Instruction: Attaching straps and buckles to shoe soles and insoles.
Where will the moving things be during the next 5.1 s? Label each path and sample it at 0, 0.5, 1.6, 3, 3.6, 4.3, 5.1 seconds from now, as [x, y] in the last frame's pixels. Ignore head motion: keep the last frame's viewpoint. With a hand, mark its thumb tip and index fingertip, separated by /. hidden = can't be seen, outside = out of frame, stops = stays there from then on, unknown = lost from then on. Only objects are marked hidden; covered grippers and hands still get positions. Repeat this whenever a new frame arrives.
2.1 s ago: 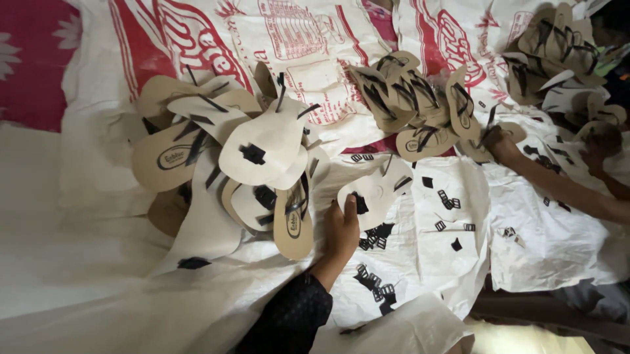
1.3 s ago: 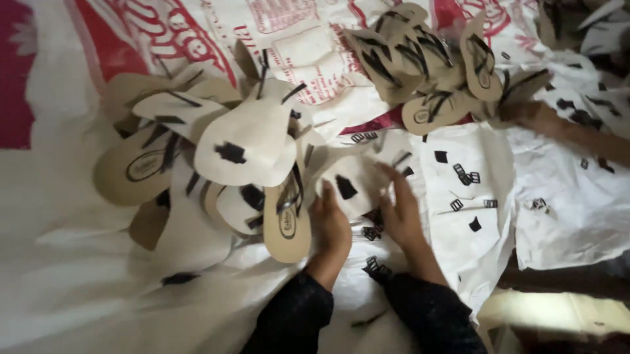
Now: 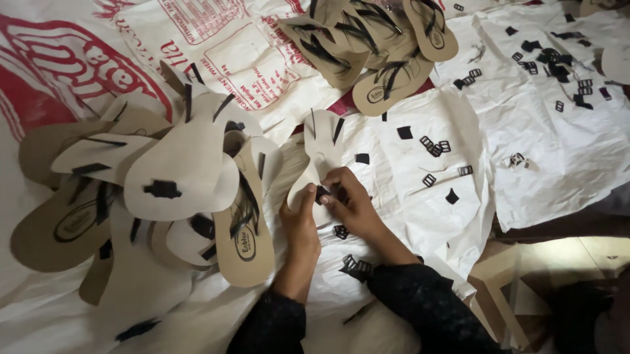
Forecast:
tan flip-flop insole with white underside and black strap: [319, 165] [320, 167] [319, 166] [321, 167] [316, 164] [310, 162] [10, 201]
left hand: [311, 188]/[306, 178] [302, 185]/[300, 178] [306, 185]/[303, 178] [318, 193]/[321, 192] [317, 198]/[320, 188] [325, 196]/[316, 188] [157, 265]/[175, 223]
right hand: [324, 199]/[327, 183] [319, 206]/[329, 187] [329, 200]/[331, 190] [331, 203]/[346, 189] [327, 216]/[344, 199] [324, 207]/[337, 197] [350, 179]/[341, 184]

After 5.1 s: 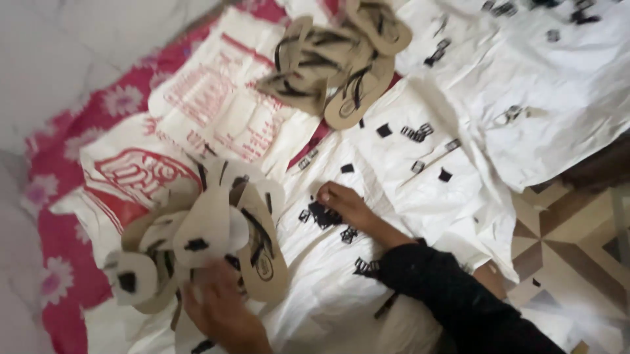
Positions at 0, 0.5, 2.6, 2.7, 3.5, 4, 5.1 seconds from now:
tan flip-flop insole with white underside and black strap: [358, 93] [358, 93] [323, 106] [304, 109] [273, 293] [297, 264] [289, 280]
large white sack sheet: [315, 275] [315, 275] [315, 275] [315, 275] [315, 275] [315, 275] [269, 325]
right hand: [324, 193]/[323, 199] [340, 220]/[338, 212] [323, 135]/[321, 105] [312, 142]/[313, 101] [337, 317]/[330, 312] [380, 272]/[377, 259] [429, 152]/[452, 137]

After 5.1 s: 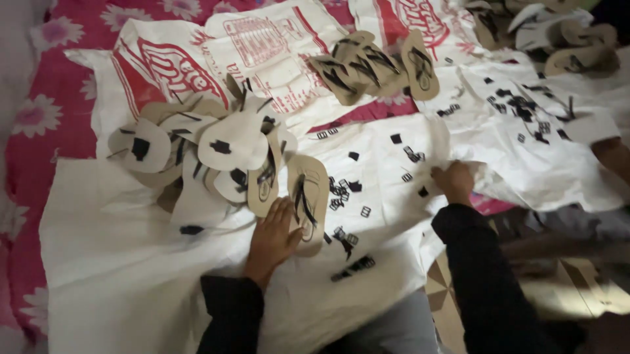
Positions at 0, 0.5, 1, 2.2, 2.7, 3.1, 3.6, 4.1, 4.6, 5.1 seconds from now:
tan flip-flop insole with white underside and black strap: [307, 203] [305, 183] [302, 182] [309, 176] [308, 176] [306, 183] [313, 182] [305, 180] [318, 188] [301, 206]
large white sack sheet: [246, 246] [253, 236] [255, 235] [264, 227] [259, 220] [259, 232] [261, 240] stops
left hand: [300, 230]/[290, 202] [308, 206]/[291, 183] [308, 202]/[288, 180] [313, 198]/[292, 174] [310, 194]/[291, 174] [310, 201]/[290, 177] [314, 207]/[295, 183] [318, 217]/[305, 190] [316, 229]/[313, 214] [306, 209]/[307, 198]
right hand: [432, 170]/[452, 168] [456, 91]/[463, 92] [369, 167]/[374, 144] [331, 126]/[328, 117] [323, 102]/[320, 94] [326, 115]/[323, 112] [356, 207]/[355, 192] [334, 238]/[337, 217] [312, 211]/[319, 192] [309, 230]/[309, 220]

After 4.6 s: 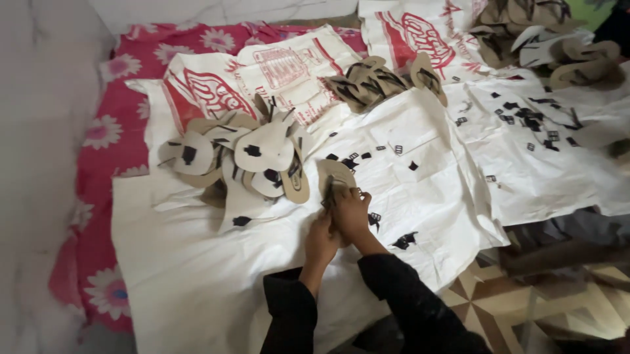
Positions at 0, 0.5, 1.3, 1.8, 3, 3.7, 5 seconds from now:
tan flip-flop insole with white underside and black strap: [336, 185] [321, 200] [318, 207] [321, 202] [317, 200] [322, 198] [233, 164]
left hand: [335, 222]/[332, 209] [325, 204]/[325, 197] [313, 217]/[306, 209] [323, 233]/[316, 224] [312, 238]/[314, 237] [318, 236]/[321, 232] [293, 205]/[289, 198]
right hand: [331, 206]/[336, 190] [329, 217]/[329, 208] [338, 214]/[331, 201] [332, 220]/[339, 197] [304, 213]/[296, 201] [304, 206]/[304, 197] [372, 266]/[372, 252]

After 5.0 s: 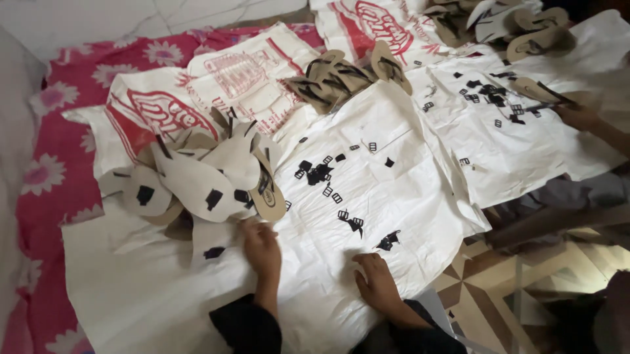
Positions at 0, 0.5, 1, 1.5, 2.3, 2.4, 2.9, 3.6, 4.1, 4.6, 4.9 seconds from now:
tan flip-flop insole with white underside and black strap: [311, 93] [311, 93] [313, 94] [311, 126] [308, 231] [310, 237] [310, 229] [318, 246] [323, 248] [324, 227] [316, 220]
left hand: [264, 225]/[259, 218] [281, 226]/[275, 220] [284, 227]/[281, 226] [283, 228]/[278, 221] [326, 237]/[296, 224] [325, 232]/[293, 219] [315, 239]/[309, 214] [314, 231]/[312, 216] [319, 212]/[314, 205] [310, 194]/[300, 193] [295, 186]/[282, 184]
right hand: [358, 274]/[355, 261] [340, 207]/[339, 186] [337, 109]/[340, 111] [345, 136]/[343, 140] [320, 278]/[321, 282] [319, 287]/[321, 292] [319, 225]/[321, 212] [318, 213]/[322, 218] [322, 220]/[324, 224] [334, 208]/[330, 213] [341, 203]/[326, 214]

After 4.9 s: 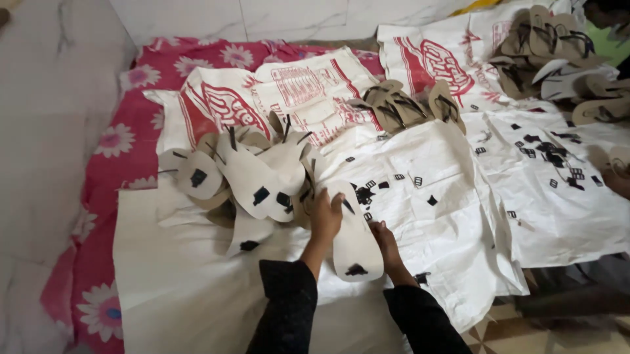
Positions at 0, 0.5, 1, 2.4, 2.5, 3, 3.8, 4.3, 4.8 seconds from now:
tan flip-flop insole with white underside and black strap: [352, 232] [358, 246] [357, 231] [304, 163] stops
left hand: [342, 194]/[329, 190] [347, 208]/[345, 203] [340, 196]/[338, 197] [337, 231]/[340, 220] [338, 231]/[340, 218] [339, 234]/[340, 218] [343, 228]/[341, 213] stops
right hand: [381, 221]/[364, 229] [365, 229]/[363, 233] [373, 227]/[364, 230] [369, 230]/[365, 235] [368, 231]/[365, 236] [368, 223]/[365, 226] [395, 139]/[403, 132] [388, 138]/[390, 132] [383, 143]/[393, 135]

